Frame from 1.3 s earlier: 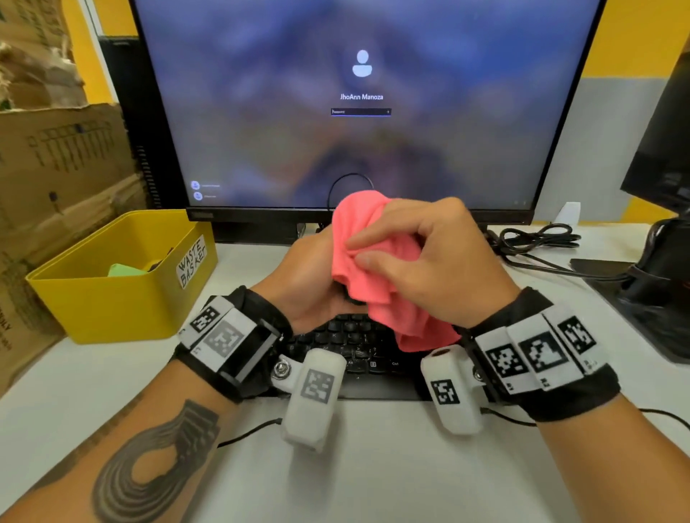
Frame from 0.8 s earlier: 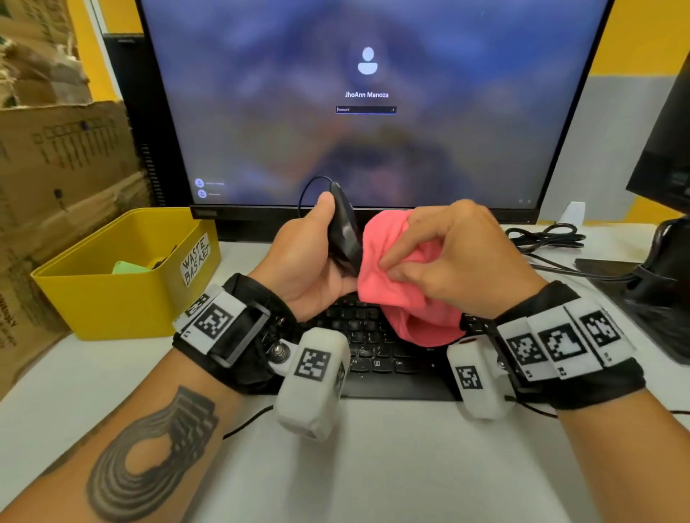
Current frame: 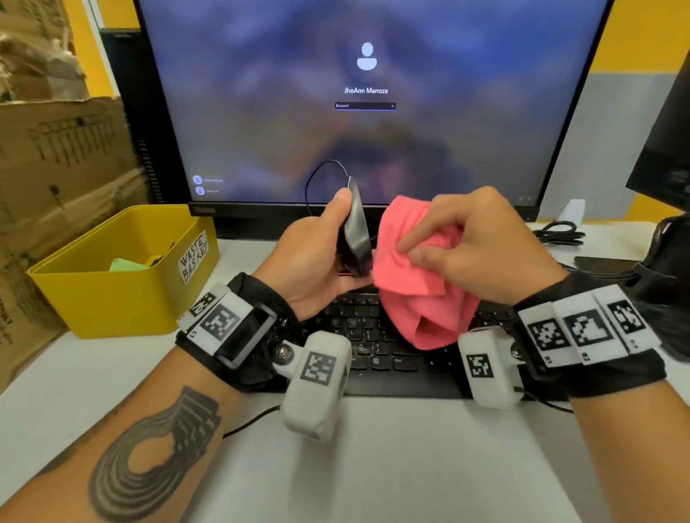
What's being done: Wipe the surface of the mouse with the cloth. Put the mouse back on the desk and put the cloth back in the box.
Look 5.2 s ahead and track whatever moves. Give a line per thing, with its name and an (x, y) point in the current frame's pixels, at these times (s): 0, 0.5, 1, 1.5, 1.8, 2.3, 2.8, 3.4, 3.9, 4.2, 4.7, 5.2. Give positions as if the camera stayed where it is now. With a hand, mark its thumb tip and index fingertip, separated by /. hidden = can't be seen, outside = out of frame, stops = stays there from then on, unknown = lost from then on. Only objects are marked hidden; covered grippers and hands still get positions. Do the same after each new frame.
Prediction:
black wired computer mouse: (357, 229) (403, 232) (397, 213) (415, 231) (411, 235) (413, 224) (419, 221) (405, 222) (400, 216) (386, 222) (445, 257) (536, 309)
pink cloth: (420, 274) (422, 286) (389, 280) (370, 282) (358, 256) (365, 257) (372, 263) (365, 254) (360, 235) (355, 254) (359, 252) (431, 245)
left hand: (355, 193)/(372, 225) (362, 198)/(409, 231) (366, 193)/(402, 223) (359, 188)/(360, 239) (358, 208)/(367, 216) (384, 229)/(379, 208) (395, 244)/(392, 225) (407, 278)/(374, 205) (399, 261)/(373, 194) (407, 266)/(392, 192) (378, 233)/(380, 237) (469, 226)/(441, 225)
right hand: (410, 255)/(394, 248) (383, 245)/(407, 209) (401, 222)/(395, 178) (375, 263)/(403, 192) (373, 256)/(405, 185) (409, 217)/(399, 169) (425, 204)/(405, 182) (413, 217)/(401, 191) (409, 220)/(396, 210) (400, 224)/(386, 216) (454, 233)/(435, 227) (489, 287)/(505, 259)

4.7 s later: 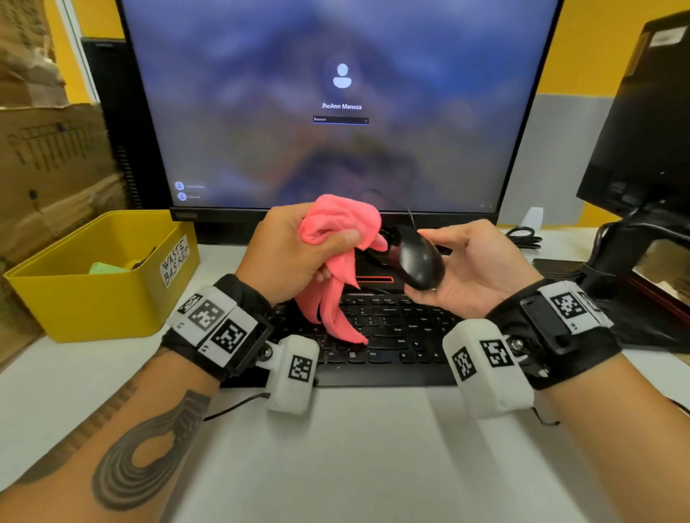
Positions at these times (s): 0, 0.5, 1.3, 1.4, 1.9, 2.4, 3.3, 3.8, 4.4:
black wired computer mouse: (415, 258) (493, 303) (559, 334) (560, 336) (557, 345) (554, 342) hidden hidden hidden
pink cloth: (336, 253) (400, 246) (457, 256) (460, 258) (458, 266) (466, 265) (368, 227) (103, 196) (147, 247)
left hand: (353, 236)/(355, 239) (432, 229)/(409, 228) (442, 237)/(451, 227) (447, 239)/(451, 229) (451, 243)/(442, 232) (464, 242)/(450, 231) (377, 204)/(363, 224) (126, 194)/(102, 172) (155, 250)/(120, 261)
right hand: (422, 236)/(405, 231) (453, 284)/(467, 259) (521, 322)/(540, 309) (520, 329)/(542, 311) (513, 341)/(542, 323) (523, 283)/(548, 279) (375, 242)/(366, 219) (230, 247)/(215, 237) (263, 250)/(256, 246)

